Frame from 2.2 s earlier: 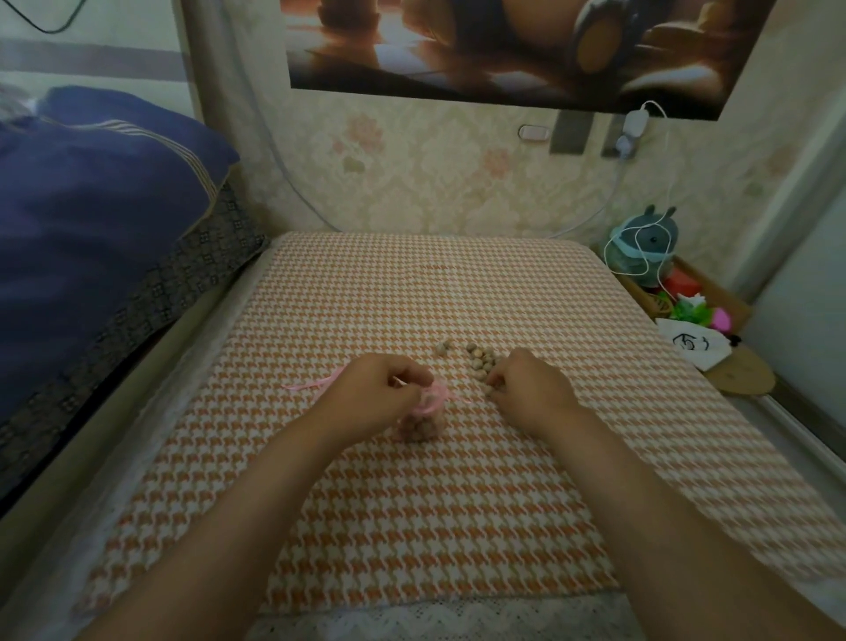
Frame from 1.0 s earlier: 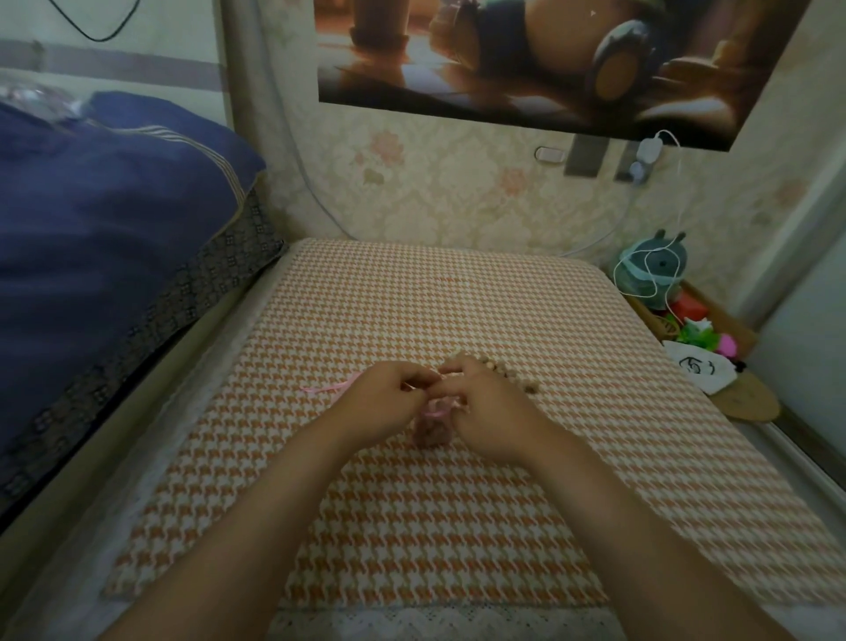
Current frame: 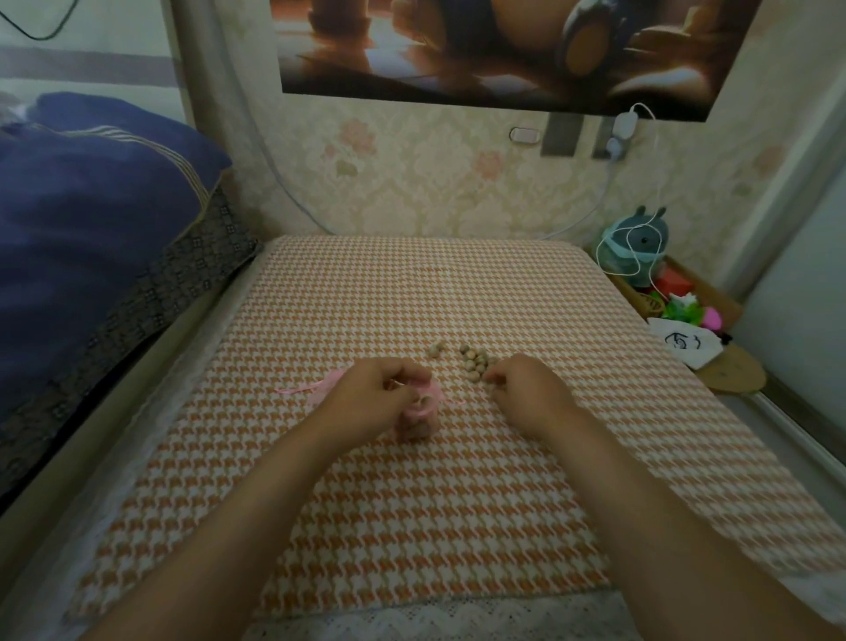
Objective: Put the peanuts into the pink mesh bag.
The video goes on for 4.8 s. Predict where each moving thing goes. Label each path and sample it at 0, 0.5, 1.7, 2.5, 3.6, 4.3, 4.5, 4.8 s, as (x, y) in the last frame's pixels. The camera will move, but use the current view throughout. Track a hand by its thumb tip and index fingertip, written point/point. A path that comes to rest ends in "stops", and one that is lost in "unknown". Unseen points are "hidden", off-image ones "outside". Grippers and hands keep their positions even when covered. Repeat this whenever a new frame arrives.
left hand: (413, 388)/(428, 379) (435, 416)/(431, 369) (423, 407)/(426, 376) (423, 406)/(422, 384) (356, 371)/(358, 403) (391, 376)/(389, 379) (412, 410)/(407, 387) (412, 396)/(409, 399)
right hand: (493, 385)/(484, 376) (454, 363)/(453, 353) (417, 397)/(409, 400) (420, 404)/(409, 394) (468, 384)/(470, 404) (410, 409)/(407, 385) (398, 396)/(403, 397) (408, 387)/(414, 390)

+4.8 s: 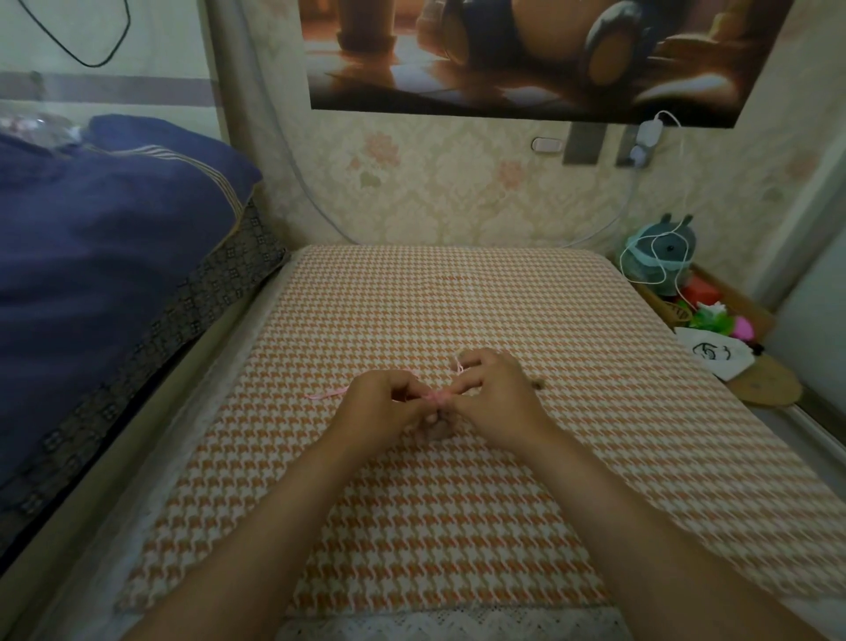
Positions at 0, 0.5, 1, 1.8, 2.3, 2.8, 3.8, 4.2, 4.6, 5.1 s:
pink mesh drawstring bag: (439, 415) (434, 422) (431, 431) (435, 430) (443, 450) (445, 453) (440, 473) (435, 461) (438, 441) (441, 426)
left hand: (439, 404)/(436, 407) (446, 419)/(442, 407) (415, 415)/(415, 407) (403, 400)/(427, 397) (428, 415)/(444, 432) (440, 419)/(441, 420) (433, 401)/(434, 422) (439, 462)/(424, 444) (431, 461)/(435, 417) (447, 432)/(428, 419)
right hand: (435, 394)/(440, 397) (439, 397)/(440, 410) (449, 414)/(462, 424) (477, 418)/(473, 430) (445, 406)/(429, 409) (440, 413)/(445, 409) (436, 432)/(434, 439) (441, 426)/(442, 434) (454, 409)/(452, 414) (455, 419)/(460, 432)

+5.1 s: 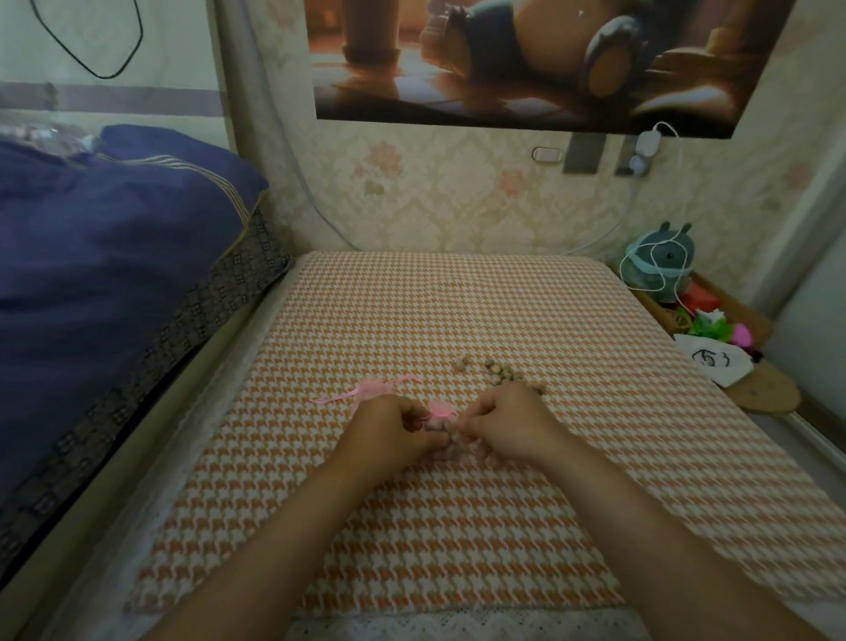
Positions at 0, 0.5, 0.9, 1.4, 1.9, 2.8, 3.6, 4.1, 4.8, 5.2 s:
pink mesh drawstring bag: (444, 431) (435, 436) (437, 434) (443, 439) (445, 435) (448, 438) (460, 447) (474, 442) (471, 449) (465, 449)
left hand: (449, 436)/(431, 423) (419, 424)/(420, 422) (427, 414)/(422, 424) (434, 405)/(435, 409) (439, 406)/(433, 389) (449, 407)/(445, 384) (459, 417)/(462, 413) (458, 418)/(458, 406) (460, 419)/(465, 412) (460, 419)/(454, 389)
right hand: (458, 423)/(463, 437) (441, 413)/(444, 428) (445, 413)/(449, 433) (442, 413)/(436, 417) (454, 424)/(462, 430) (452, 399)/(445, 402) (453, 414)/(447, 412) (466, 412)/(464, 417) (462, 423)/(458, 424) (459, 417)/(453, 421)

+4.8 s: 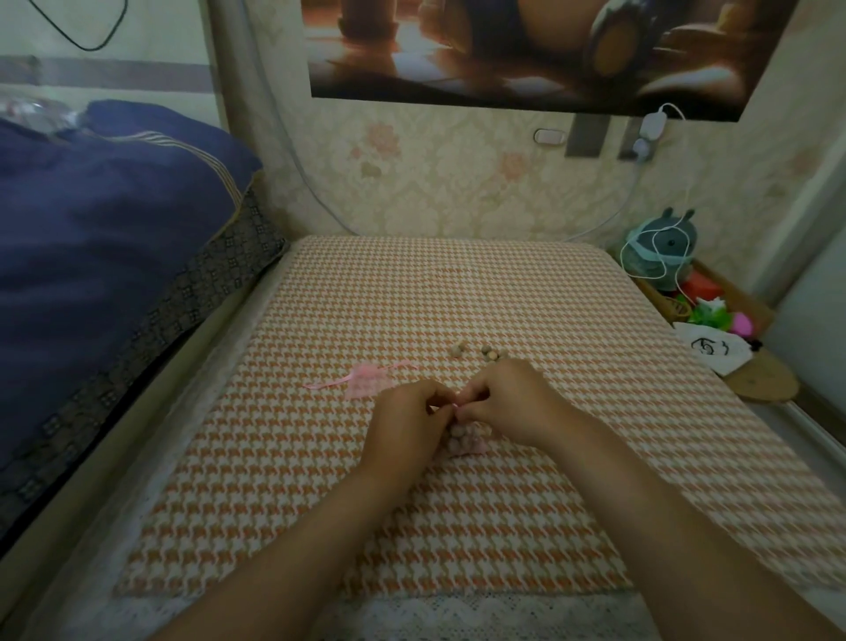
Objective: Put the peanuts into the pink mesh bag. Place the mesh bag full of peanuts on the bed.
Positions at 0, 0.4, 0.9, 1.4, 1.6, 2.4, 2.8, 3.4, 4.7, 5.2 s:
pink mesh drawstring bag: (465, 435) (459, 435) (466, 436) (470, 439) (473, 438) (461, 426) (466, 426) (393, 405) (259, 437) (259, 437)
pink mesh drawstring bag: (368, 381) (368, 381) (368, 381) (368, 381) (368, 381) (368, 381) (368, 381) (368, 381) (367, 370) (380, 395)
left hand: (455, 405)/(459, 398) (455, 405)/(449, 375) (461, 414)/(456, 414) (456, 415)/(451, 424) (447, 420)/(445, 429) (442, 407)/(440, 413) (437, 409)/(434, 414) (401, 406)/(389, 386) (361, 372)/(356, 348) (381, 381)/(376, 374)
right hand: (456, 409)/(453, 410) (453, 403)/(448, 407) (469, 411)/(460, 423) (476, 418)/(474, 423) (489, 428)/(490, 435) (479, 419)/(480, 423) (484, 420)/(486, 423) (408, 408)/(413, 389) (390, 385)/(377, 376) (424, 389)/(401, 395)

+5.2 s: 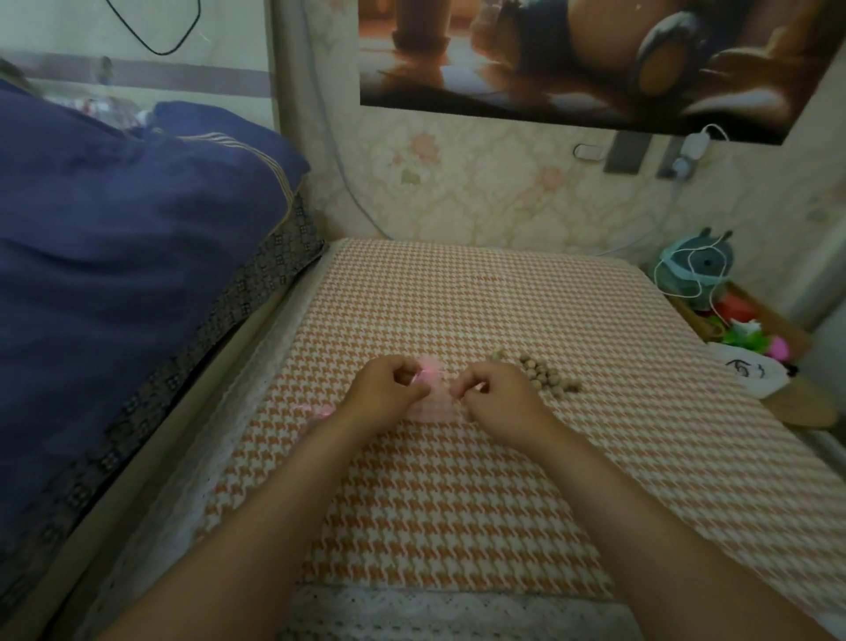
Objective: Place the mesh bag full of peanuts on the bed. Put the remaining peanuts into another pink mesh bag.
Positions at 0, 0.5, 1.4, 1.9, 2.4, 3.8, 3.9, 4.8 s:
pink mesh drawstring bag: (431, 395) (468, 421) (472, 423) (475, 428) (474, 448) (436, 461) stops
left hand: (429, 382)/(423, 374) (463, 406)/(466, 393) (461, 400)/(466, 413) (450, 395)/(462, 385) (449, 400)/(472, 414) (455, 427)/(448, 374) (468, 403)/(458, 354) (529, 383)/(526, 351)
right hand: (472, 392)/(451, 396) (479, 382)/(484, 406) (467, 391)/(467, 392) (484, 397)/(460, 403) (474, 423)/(475, 423) (488, 414)/(481, 390) (509, 403)/(500, 379) (527, 390)/(528, 365)

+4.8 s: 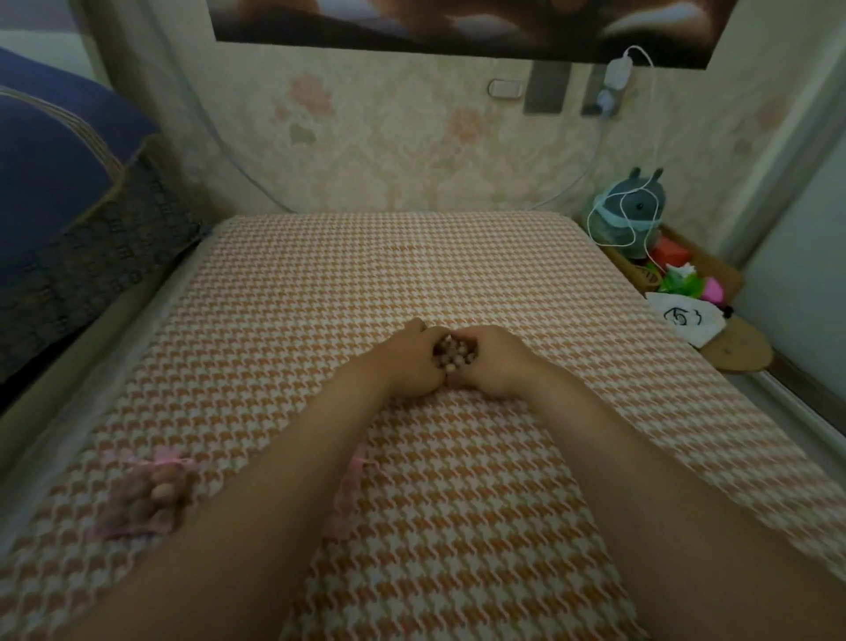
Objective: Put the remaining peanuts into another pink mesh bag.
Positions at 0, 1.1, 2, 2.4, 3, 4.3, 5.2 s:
pink mesh drawstring bag: (348, 492) (348, 492) (348, 492) (348, 492) (332, 484) (336, 443) (325, 442)
pile of peanuts: (455, 352) (434, 423) (434, 423) (434, 423) (434, 423) (434, 423) hidden
single peanut: hidden (433, 343) hidden hidden hidden (324, 469) (324, 471)
left hand: (448, 372)/(445, 332) (415, 364)/(409, 338) (407, 355)/(395, 343) (329, 445)/(343, 411) (315, 434)/(315, 443) (315, 416)/(339, 407) (307, 416)/(324, 407)
right hand: (445, 381)/(447, 348) (455, 354)/(443, 333) (390, 343)/(389, 340) (354, 430)/(353, 420) (373, 450)/(368, 446) (340, 416)/(320, 413) (371, 421)/(369, 410)

